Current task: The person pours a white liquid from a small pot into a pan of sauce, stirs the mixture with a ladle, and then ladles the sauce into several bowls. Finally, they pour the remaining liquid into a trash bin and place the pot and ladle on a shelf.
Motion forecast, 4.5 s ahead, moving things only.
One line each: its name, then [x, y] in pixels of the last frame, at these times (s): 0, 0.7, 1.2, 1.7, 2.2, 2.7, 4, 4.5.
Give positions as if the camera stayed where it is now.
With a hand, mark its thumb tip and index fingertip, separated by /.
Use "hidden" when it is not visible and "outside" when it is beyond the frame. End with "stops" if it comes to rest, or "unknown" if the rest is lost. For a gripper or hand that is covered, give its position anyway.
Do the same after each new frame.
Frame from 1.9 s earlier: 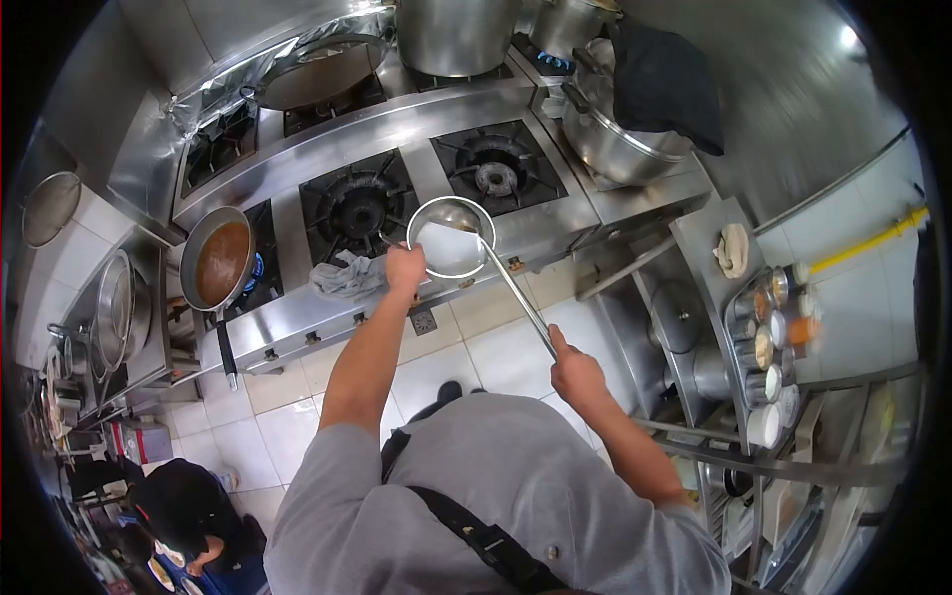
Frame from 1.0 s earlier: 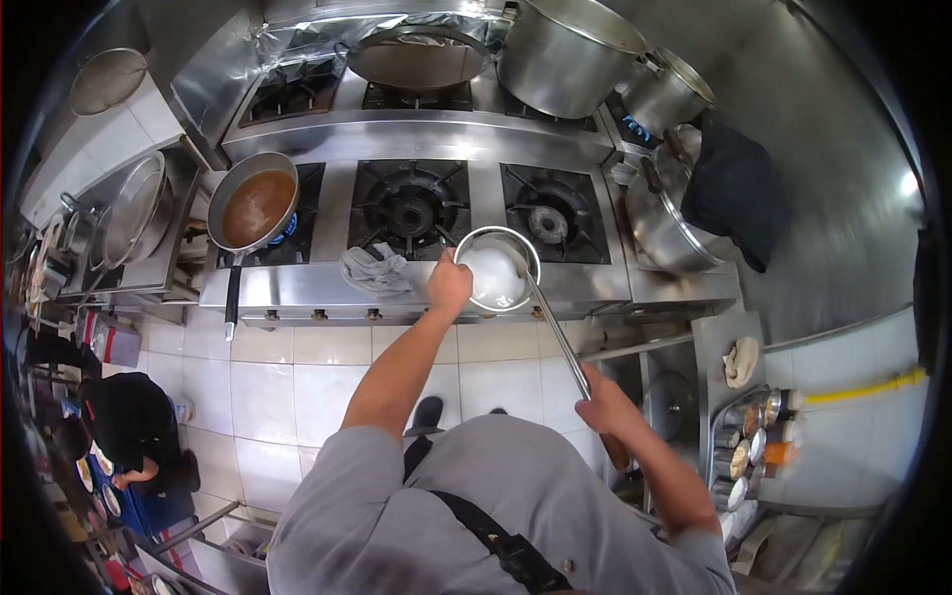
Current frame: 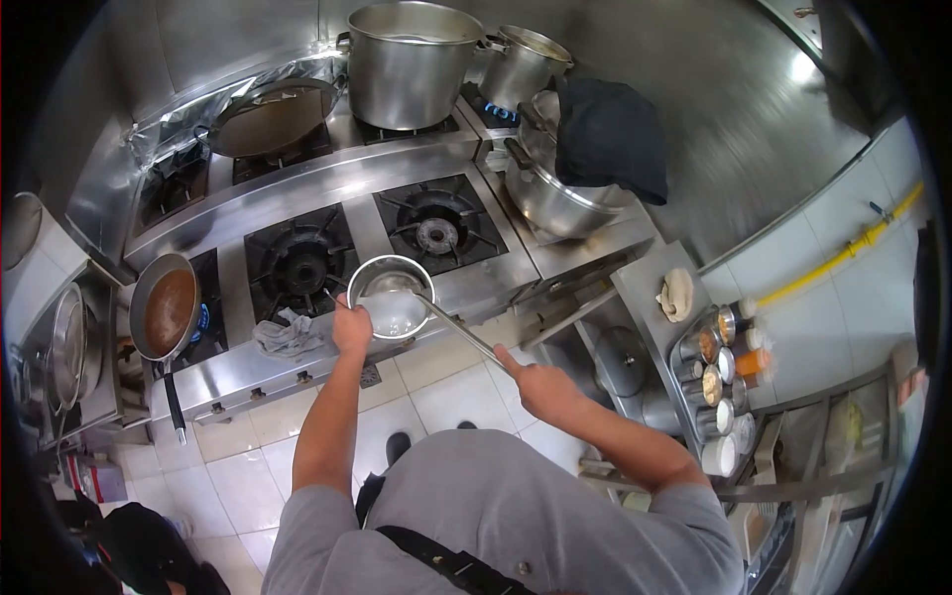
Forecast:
right hand: [531, 388]/[504, 344] [523, 397]/[501, 349] [519, 404]/[500, 358] [520, 384]/[493, 354] [513, 393]/[487, 363] [530, 391]/[509, 348] [516, 393]/[495, 360] [524, 411]/[500, 376]

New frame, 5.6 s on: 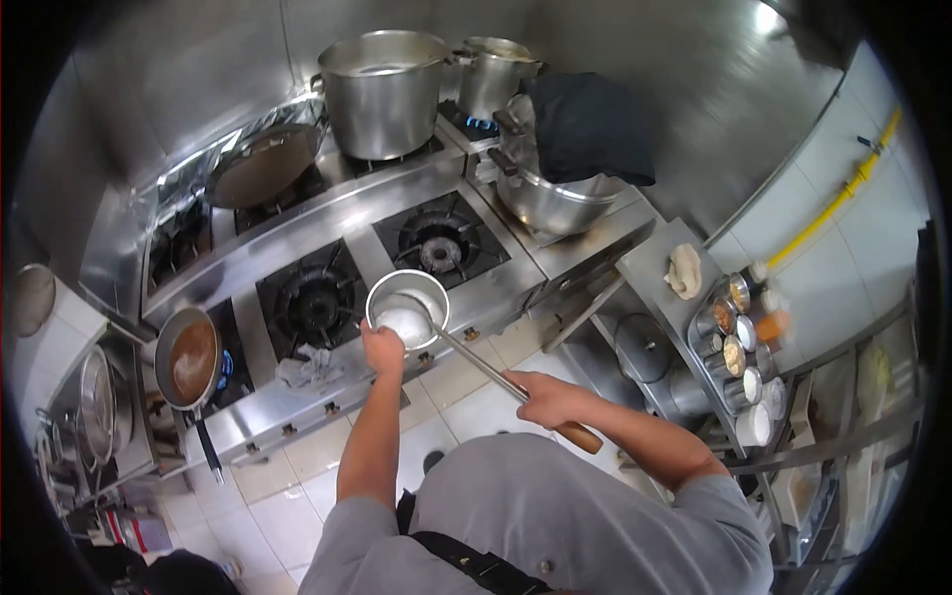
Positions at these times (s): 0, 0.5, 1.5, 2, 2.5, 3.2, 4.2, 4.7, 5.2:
long metal ladle with wooden handle: [485, 367] [491, 368] [483, 358] [484, 346] [485, 365] [486, 344] [481, 344] [497, 362] [499, 366]
right hand: [527, 412]/[507, 376] [557, 424]/[532, 379] [536, 403]/[513, 367] [537, 390]/[518, 352] [521, 397]/[499, 369] [550, 389]/[526, 350] [539, 386]/[516, 347] [535, 395]/[513, 367] [550, 413]/[525, 379]

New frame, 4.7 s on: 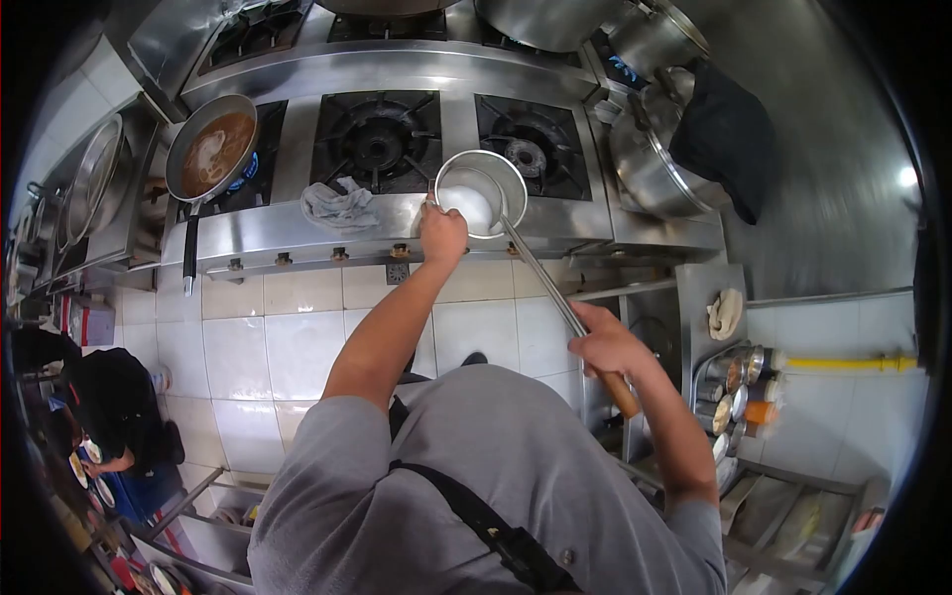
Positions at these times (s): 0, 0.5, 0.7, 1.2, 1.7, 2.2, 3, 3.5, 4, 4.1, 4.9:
long metal ladle with wooden handle: [555, 293] [559, 299] [550, 303] [538, 280] [549, 278] [556, 301] [546, 306] [546, 292] [547, 298] [547, 301] [542, 289]
right hand: [577, 347]/[565, 306] [585, 373]/[575, 325] [581, 372]/[579, 322] [566, 359]/[569, 310] [577, 351]/[581, 303] [570, 356]/[558, 335] [568, 377]/[565, 330] [563, 358]/[568, 314] [566, 372]/[571, 328] [562, 374]/[568, 326] [561, 361]/[566, 316]

